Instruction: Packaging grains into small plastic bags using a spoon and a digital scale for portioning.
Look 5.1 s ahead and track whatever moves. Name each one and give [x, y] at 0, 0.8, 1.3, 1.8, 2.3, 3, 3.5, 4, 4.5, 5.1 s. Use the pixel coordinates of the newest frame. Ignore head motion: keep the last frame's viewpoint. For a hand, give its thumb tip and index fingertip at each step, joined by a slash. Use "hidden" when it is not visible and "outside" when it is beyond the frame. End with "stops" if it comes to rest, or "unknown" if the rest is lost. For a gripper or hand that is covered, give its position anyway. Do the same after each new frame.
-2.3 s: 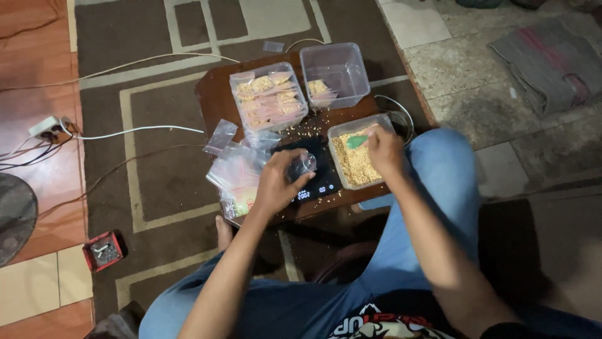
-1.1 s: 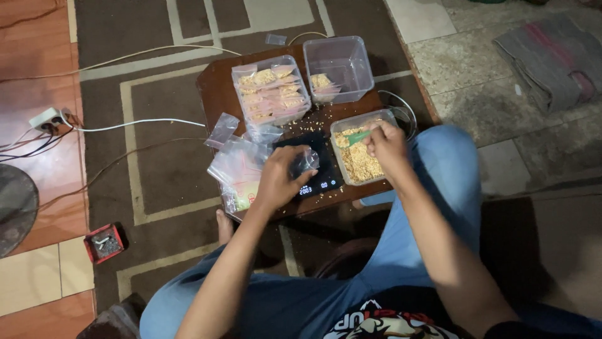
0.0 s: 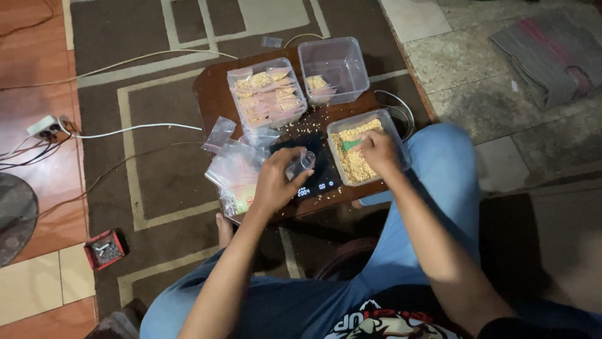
green plastic spoon: [354, 144] [362, 137] [333, 149] [355, 130] [362, 142] [346, 144] [347, 136] [358, 141] [362, 134] [338, 144]
right hand: [366, 137]/[358, 139] [382, 128]/[371, 129] [353, 135]/[344, 138] [374, 126]/[364, 130] [379, 135]/[367, 138] [369, 130]/[358, 132] [366, 128]/[357, 133] [375, 134]/[365, 136] [380, 126]/[372, 125] [357, 130]/[348, 131]

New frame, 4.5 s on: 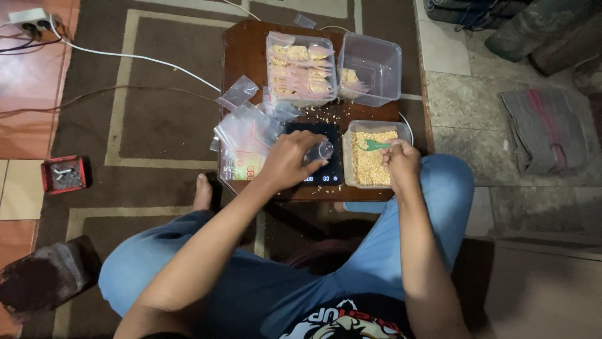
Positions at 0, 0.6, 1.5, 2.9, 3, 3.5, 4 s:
green plastic spoon: [374, 145] [355, 146] [372, 148] [382, 141] [374, 150] [381, 148] [380, 146]
right hand: [394, 144]/[387, 140] [378, 139]/[369, 138] [394, 147]/[383, 145] [399, 141]/[391, 144] [391, 147]/[383, 149] [403, 146]/[393, 143] [402, 142]/[394, 140]

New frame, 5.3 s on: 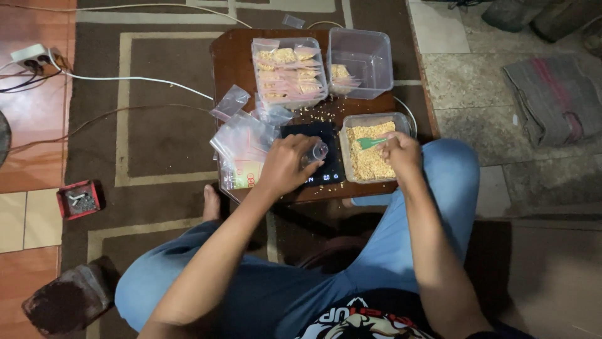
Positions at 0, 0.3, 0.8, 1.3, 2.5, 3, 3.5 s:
green plastic spoon: [370, 142] [373, 141] [352, 142] [373, 129] [375, 138] [357, 142] [366, 130]
right hand: [393, 137]/[381, 136] [396, 134]/[385, 134] [376, 132]/[365, 133] [393, 125]/[381, 129] [395, 132]/[385, 131] [382, 133]/[372, 134] [385, 129]/[374, 131]

